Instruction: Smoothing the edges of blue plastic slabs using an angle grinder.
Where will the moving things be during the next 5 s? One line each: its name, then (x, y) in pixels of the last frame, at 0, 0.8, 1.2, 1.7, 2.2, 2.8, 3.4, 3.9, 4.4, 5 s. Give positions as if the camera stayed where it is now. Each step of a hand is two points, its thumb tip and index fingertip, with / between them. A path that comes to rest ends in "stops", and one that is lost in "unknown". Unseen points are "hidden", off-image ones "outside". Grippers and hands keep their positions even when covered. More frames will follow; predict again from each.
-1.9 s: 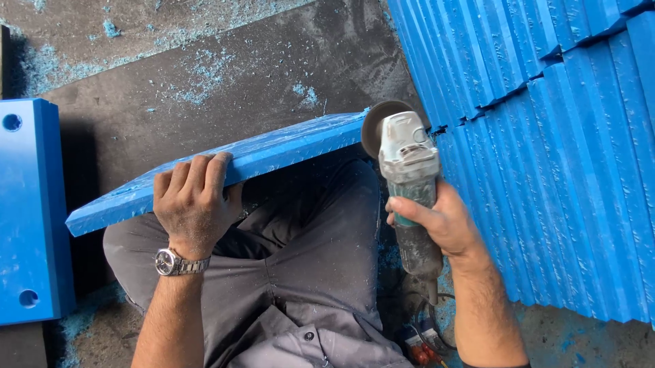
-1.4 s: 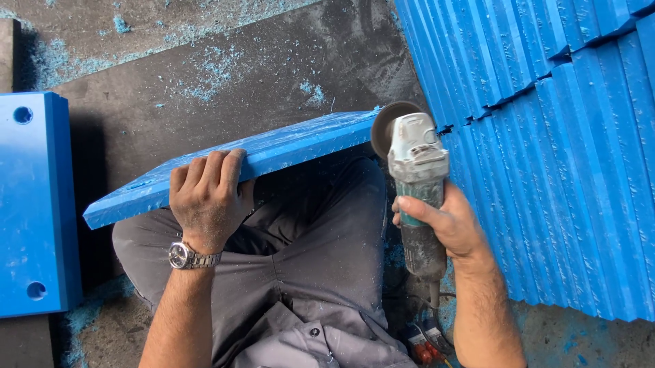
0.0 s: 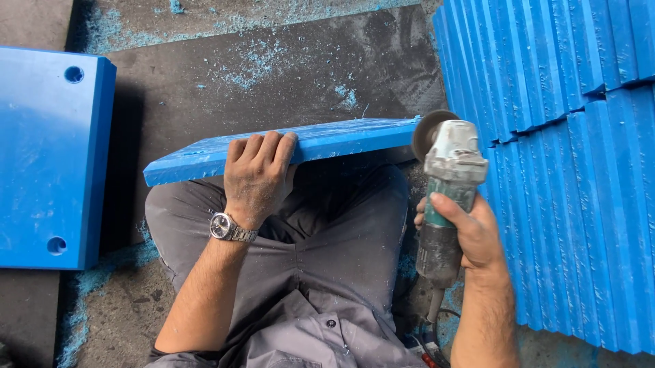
angle grinder: (450, 192) (407, 195) (429, 191) (365, 198) (302, 214) (278, 216) (252, 224) (253, 224) (266, 220) (286, 237)
blue plastic slab with corner holes: (299, 143) (316, 139) (306, 141) (299, 140) (310, 143) (306, 142) (303, 143) (298, 147) (293, 149) (302, 145)
left hand: (290, 156)/(291, 135) (228, 157)/(208, 138) (225, 159)/(188, 138) (221, 165)/(167, 146) (225, 169)/(176, 150) (222, 167)/(176, 150) (215, 164)/(174, 151) (218, 166)/(177, 154) (219, 166)/(179, 153) (224, 167)/(185, 152)
right hand: (437, 199)/(433, 181) (390, 209)/(390, 195) (416, 200)/(414, 184) (348, 216)/(351, 201) (282, 237)/(291, 199) (258, 244)/(268, 201) (229, 253)/(240, 207) (232, 253)/(241, 208) (248, 249)/(259, 211) (279, 264)/(278, 232)

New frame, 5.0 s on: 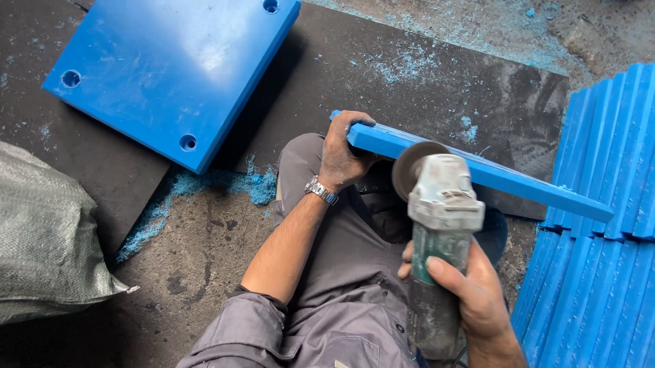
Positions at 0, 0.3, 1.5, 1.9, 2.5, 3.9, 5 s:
angle grinder: (442, 240) (397, 223) (564, 321) (505, 288) (523, 298) (645, 344) (644, 327)
blue plastic slab with corner holes: (473, 169) (473, 166) (431, 170) (427, 167) (465, 157) (540, 189) (489, 181)
left hand: (380, 148)/(368, 121) (382, 153)/(366, 119) (364, 136)/(350, 121) (378, 148)/(354, 120) (392, 138)/(389, 116) (472, 172)/(449, 115) (416, 175)/(412, 135)
right hand: (435, 261)/(424, 231) (395, 237)/(385, 214) (549, 328)/(562, 311) (471, 301)/(514, 293) (490, 305)/(538, 309) (628, 367)/(614, 317) (621, 341)/(616, 304)

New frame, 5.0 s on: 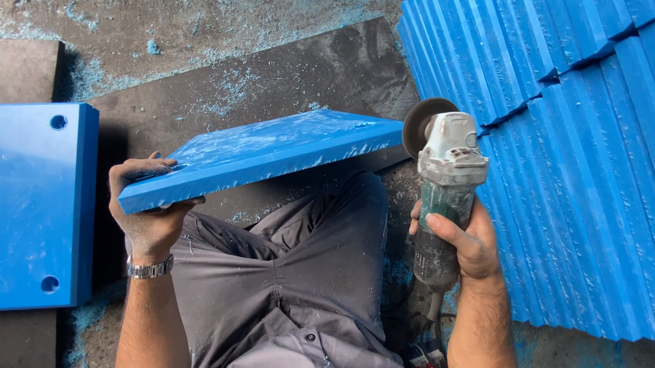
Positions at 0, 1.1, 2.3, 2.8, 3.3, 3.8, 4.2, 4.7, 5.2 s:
angle grinder: (447, 192) (418, 201) (336, 220) (338, 224) (308, 235) (313, 230) (310, 233) (297, 242) (248, 252)
blue plastic slab with corner holes: (278, 151) (268, 152) (256, 150) (259, 150) (257, 152) (253, 155) stops
left hand: (207, 193)/(158, 170) (214, 195)/(160, 167) (210, 193)/(154, 166) (213, 188)/(157, 166) (213, 189)/(159, 165) (201, 185)/(157, 170) (195, 183)/(155, 167) stops
right hand: (431, 220)/(428, 184) (399, 226)/(399, 198) (327, 253)/(331, 225) (327, 258)/(331, 230) (296, 268)/(304, 228) (302, 264)/(308, 226) (298, 269)/(302, 231) (291, 283)/(294, 238) (245, 293)/(252, 240)

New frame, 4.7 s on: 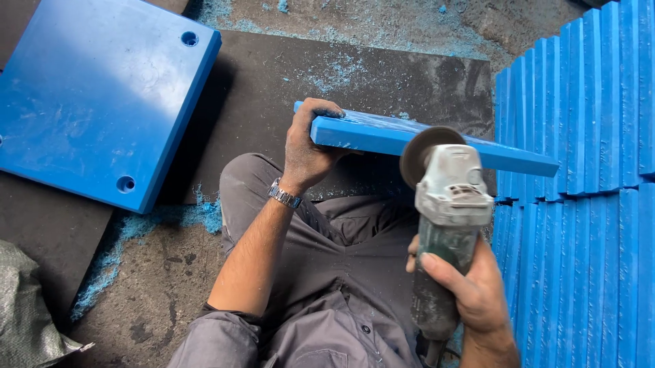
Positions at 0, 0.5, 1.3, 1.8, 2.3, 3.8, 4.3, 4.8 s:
angle grinder: (448, 230) (417, 217) (455, 245) (357, 237) (525, 270) (471, 250) stops
blue plastic slab with corner holes: (422, 138) (423, 140) (418, 141) (424, 142) (416, 150) (406, 99) (388, 136) (418, 178)
left hand: (348, 139)/(335, 112) (349, 141)/(334, 113) (355, 148)/(340, 121) (356, 149)/(337, 118) (362, 155)/(346, 127) (355, 110)/(354, 103) (352, 138)/(318, 119) (356, 194)/(296, 183)
right hand: (425, 262)/(429, 226) (387, 252)/(397, 210) (438, 282)/(431, 235) (385, 267)/(369, 224) (570, 282)/(535, 255) (467, 270)/(496, 256) (518, 230)/(503, 222) (505, 202)/(490, 196)

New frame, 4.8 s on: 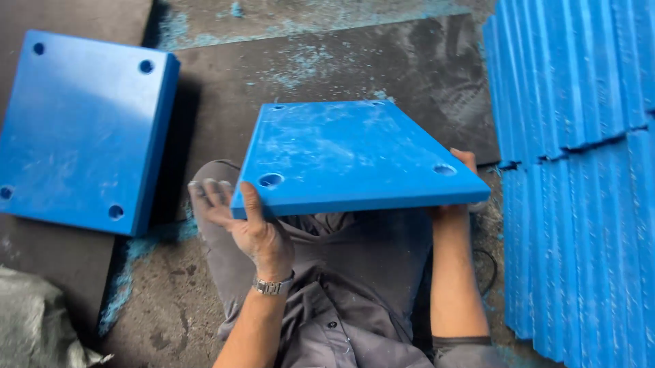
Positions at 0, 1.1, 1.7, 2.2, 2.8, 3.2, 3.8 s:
blue plastic slab with corner holes: (346, 155) (127, 183) (49, 154) (60, 150) (58, 141) stops
left hand: (246, 186)/(197, 185) (3, 283)/outside outside (5, 215)/outside (96, 181)/(79, 175) (294, 175)/(297, 166) (535, 264)/(529, 246)
right hand: (451, 164)/(437, 160) (240, 170)/(225, 170) (122, 194)/(132, 195) (126, 185)/(145, 189) (151, 226)/(156, 215) (360, 208)/(372, 200) outside

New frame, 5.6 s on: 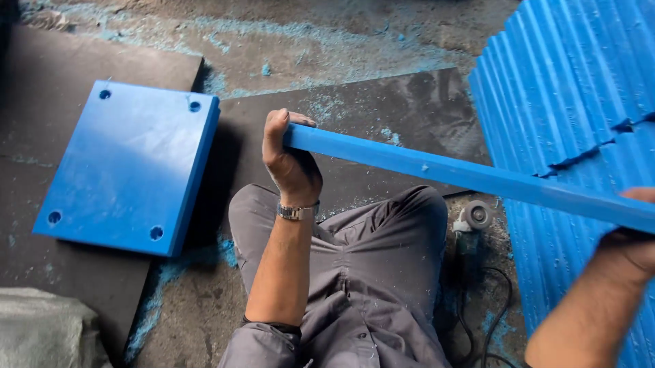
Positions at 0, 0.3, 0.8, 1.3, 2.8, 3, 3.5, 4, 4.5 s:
blue plastic slab with corner holes: (461, 176) (377, 146) (354, 138) (349, 136) (345, 141) (341, 143) (275, 127) (389, 106) (383, 118)
left hand: (276, 117)/(291, 123) (247, 133)/(257, 136) (326, 137)/(317, 121) (387, 151)/(383, 120) (230, 142)/(257, 145) (224, 153)/(249, 157) (337, 78)/(310, 103) (406, 100)/(385, 64) (317, 116)/(292, 89)
right hand: outside (509, 127)/(494, 140) (481, 117)/(464, 129) (476, 115)/(459, 126) (480, 129)/(462, 137) (472, 143)/(455, 146) (421, 133)/(415, 136) (515, 135)/(494, 113) (515, 136)/(477, 140)

